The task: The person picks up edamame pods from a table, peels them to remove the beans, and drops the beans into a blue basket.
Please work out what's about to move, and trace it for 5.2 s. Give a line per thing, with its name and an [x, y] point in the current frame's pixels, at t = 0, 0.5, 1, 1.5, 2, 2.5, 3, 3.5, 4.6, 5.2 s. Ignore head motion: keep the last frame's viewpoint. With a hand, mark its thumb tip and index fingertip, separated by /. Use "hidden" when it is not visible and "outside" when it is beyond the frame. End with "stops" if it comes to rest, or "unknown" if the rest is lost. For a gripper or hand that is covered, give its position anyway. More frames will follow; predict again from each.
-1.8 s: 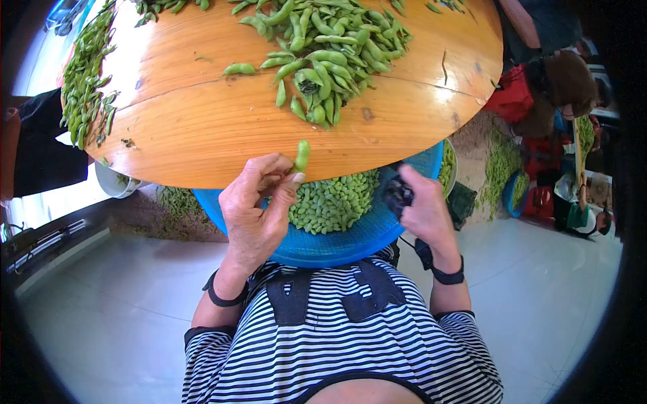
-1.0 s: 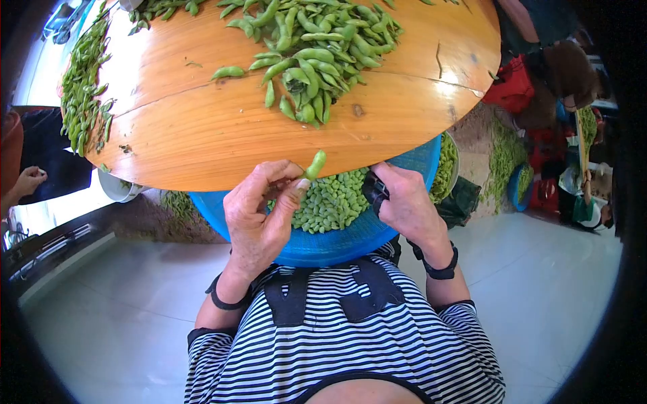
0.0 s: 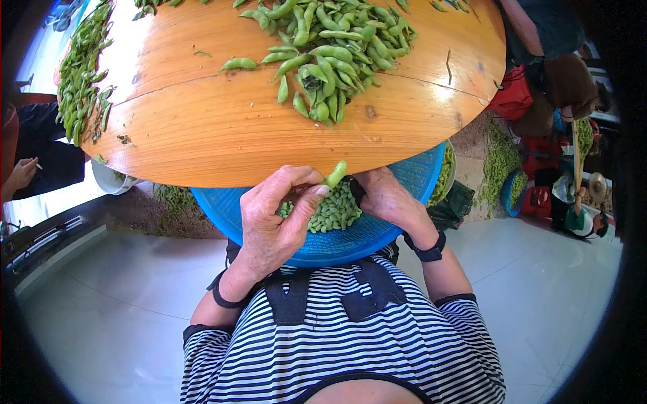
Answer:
green edamame pod: [336, 175] [336, 173] [349, 171] [362, 171] [377, 197] [359, 195] [349, 175] [347, 175] hidden hidden
green edamame pod: [282, 90] [282, 90] [282, 90] [282, 90] [282, 90] [282, 90] [282, 90] [282, 90] [253, 87] [359, 175]
left hand: [322, 191]/[316, 180] [321, 190]/[315, 178] [338, 189]/[330, 172] [346, 188]/[341, 179] [365, 204]/[358, 177] [363, 203]/[361, 179] [345, 182]/[365, 161] [339, 173]/[359, 158] [251, 95]/[246, 81] [350, 186]/[350, 176]
right hand: [365, 198]/[346, 169] [382, 208]/[370, 193] [386, 194]/[374, 186] [379, 198]/[372, 196] [401, 208]/[387, 202] [381, 216]/[379, 200] [356, 215]/[370, 183] [365, 209]/[371, 174] [468, 177]/[468, 156] [373, 208]/[372, 198]

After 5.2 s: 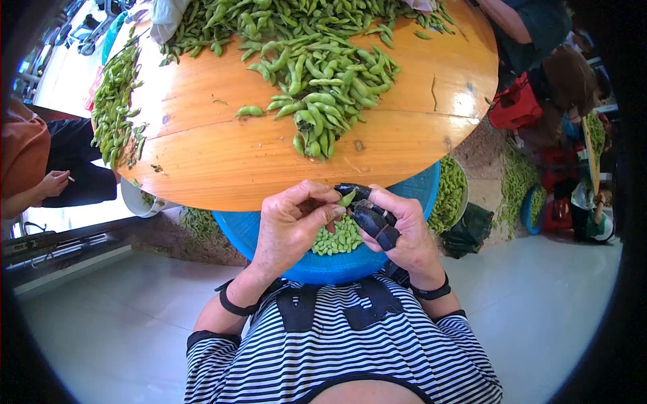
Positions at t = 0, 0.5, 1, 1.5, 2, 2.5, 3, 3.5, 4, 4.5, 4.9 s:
green edamame pod: [347, 200] [352, 210] [350, 213] [343, 213] hidden hidden hidden hidden hidden hidden hidden
green edamame pod: [298, 144] [298, 144] [298, 144] [298, 144] [298, 144] [300, 157] [341, 203] [356, 211] [349, 228] hidden hidden
left hand: [339, 209]/[338, 200] [342, 218]/[332, 210] [352, 225]/[347, 199] [341, 224]/[350, 186] [278, 160]/[291, 140] [287, 161]/[286, 147] [333, 215]/[329, 209] [347, 222]/[341, 215] [343, 231]/[342, 203] [336, 232]/[337, 218] [252, 137]/[262, 114]
right hand: [360, 227]/[359, 219] [365, 229]/[365, 215] [359, 232]/[359, 216] [359, 234]/[360, 216] [482, 220]/[481, 196] [406, 215]/[405, 203] [355, 231]/[351, 220] [366, 233]/[365, 220] [369, 237]/[363, 221] [365, 233]/[373, 214] [481, 191]/[476, 187]

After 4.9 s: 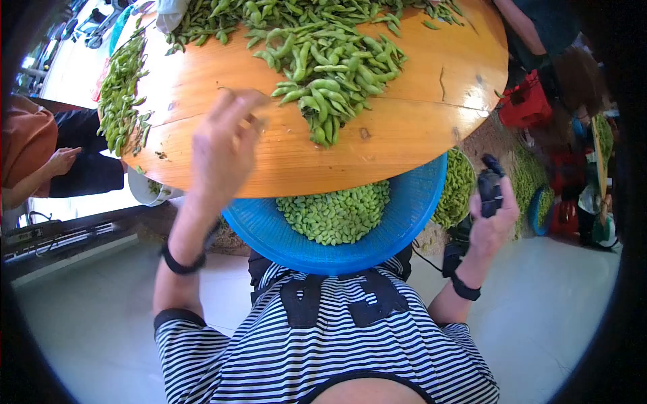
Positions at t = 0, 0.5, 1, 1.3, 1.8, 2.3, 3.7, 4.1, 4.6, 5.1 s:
green edamame pod: [256, 106] [259, 118] [362, 202] [363, 199] [363, 211] [358, 205] [464, 181] hidden hidden hidden
green edamame pod: [284, 91] [284, 91] [284, 91] [284, 91] [284, 91] [284, 91] [284, 91] [282, 87] [331, 168] [365, 177]
left hand: [255, 122]/[265, 99] [247, 125]/[259, 113] [350, 201]/[353, 201] [353, 200]/[349, 199] [351, 202]/[353, 210] [355, 206]/[351, 200] [344, 242]/[359, 234] [270, 94]/[273, 84] [319, 181]/[322, 173] [350, 188]/[350, 182]
right hand: [489, 185]/[484, 180] [442, 201]/[444, 188] [372, 226]/[364, 211] [374, 223]/[366, 214] [385, 211]/[368, 206] [371, 219]/[367, 202] [478, 195]/[476, 184] [483, 198]/[486, 181] [375, 209]/[376, 194] [376, 203]/[366, 194]

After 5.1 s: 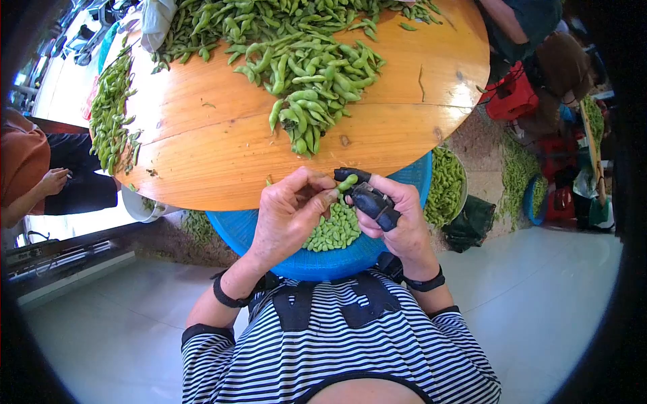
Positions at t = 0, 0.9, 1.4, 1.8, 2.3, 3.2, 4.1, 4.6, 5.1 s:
green edamame pod: [347, 183] [357, 221] [357, 221] [350, 203] [351, 213] hidden hidden hidden hidden
green edamame pod: [269, 182] [269, 182] [269, 182] [269, 182] [269, 182] [272, 195] [338, 204] [342, 209] [334, 202]
left hand: [333, 194]/[332, 189] [362, 229]/[355, 211] [351, 232]/[357, 215] [349, 213]/[368, 189] [351, 220]/[368, 201] [264, 199]/[271, 187] [334, 209]/[330, 205] [346, 216]/[340, 210] [334, 202]/[347, 198]
right hand: [359, 208]/[348, 199] [367, 241]/[371, 228] [371, 241]/[373, 228] [354, 233]/[363, 211] [364, 233]/[365, 208] [390, 218]/[389, 203] [354, 219]/[351, 207] [355, 225]/[352, 203] [350, 224]/[350, 202]

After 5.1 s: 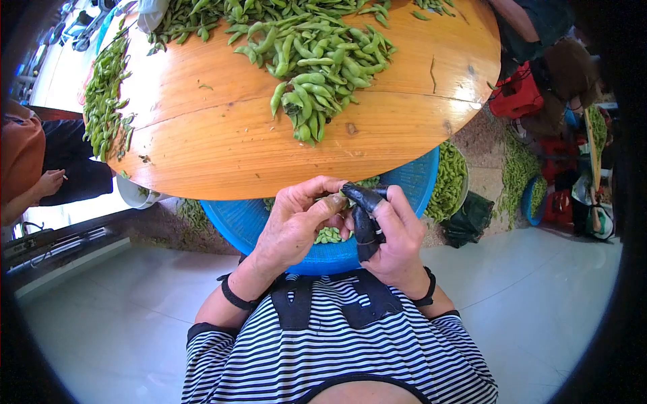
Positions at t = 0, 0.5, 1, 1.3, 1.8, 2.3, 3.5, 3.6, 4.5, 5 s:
green edamame pod: [342, 197] [401, 194] hidden hidden hidden hidden hidden hidden hidden hidden
green edamame pod: [277, 97] [277, 97] [276, 95] [269, 119] [355, 194] [361, 231] [360, 206] [358, 208] [357, 210] [350, 206]
left hand: [339, 195]/[352, 191] [353, 229]/[366, 219] [264, 107]/[268, 91] [260, 124]/[265, 108] [338, 204]/[337, 196] [345, 223]/[349, 230] [354, 216]/[348, 211] [354, 218]/[348, 212] [353, 213]/[352, 217] [345, 210]/[356, 210]
right hand: [355, 220]/[357, 196] [426, 204]/[421, 183] [484, 186]/[489, 161] [426, 196]/[427, 163] [371, 222]/[360, 200] [386, 231]/[368, 219] [372, 232]/[372, 222] [368, 230]/[375, 221] [370, 230]/[375, 220] [361, 230]/[367, 213]

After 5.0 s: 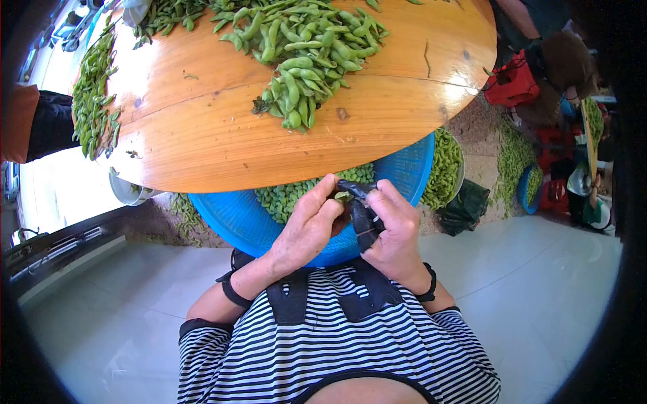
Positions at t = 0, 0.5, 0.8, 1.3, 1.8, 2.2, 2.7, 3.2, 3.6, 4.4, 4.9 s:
green edamame pod: [343, 195] [458, 175] hidden hidden hidden hidden hidden hidden hidden hidden hidden
dark withered leaf scrap: [260, 106] [260, 106] [259, 111] [153, 100] stops
green edamame pod: hidden hidden hidden [272, 107] [271, 113] [237, 113] [346, 183] [349, 207] [350, 193] [351, 197] [350, 204]
left hand: [337, 199]/[349, 199] [307, 221]/[326, 211] [247, 115]/[250, 101] [139, 103]/[127, 69] [252, 116]/[263, 102] [228, 115]/[229, 106] [337, 190]/[338, 189] [334, 207]/[333, 211] [349, 207]/[345, 194] [347, 198]/[349, 213] [342, 207]/[344, 217]
right hand: [354, 219]/[361, 201] [470, 193]/[468, 175] [477, 194]/[479, 167] [471, 188]/[470, 165] [459, 188]/[460, 167] [420, 188]/[418, 173] [362, 209]/[356, 183] [367, 218]/[354, 213] [364, 215]/[360, 210] [357, 216]/[365, 202] [360, 218]/[358, 204]

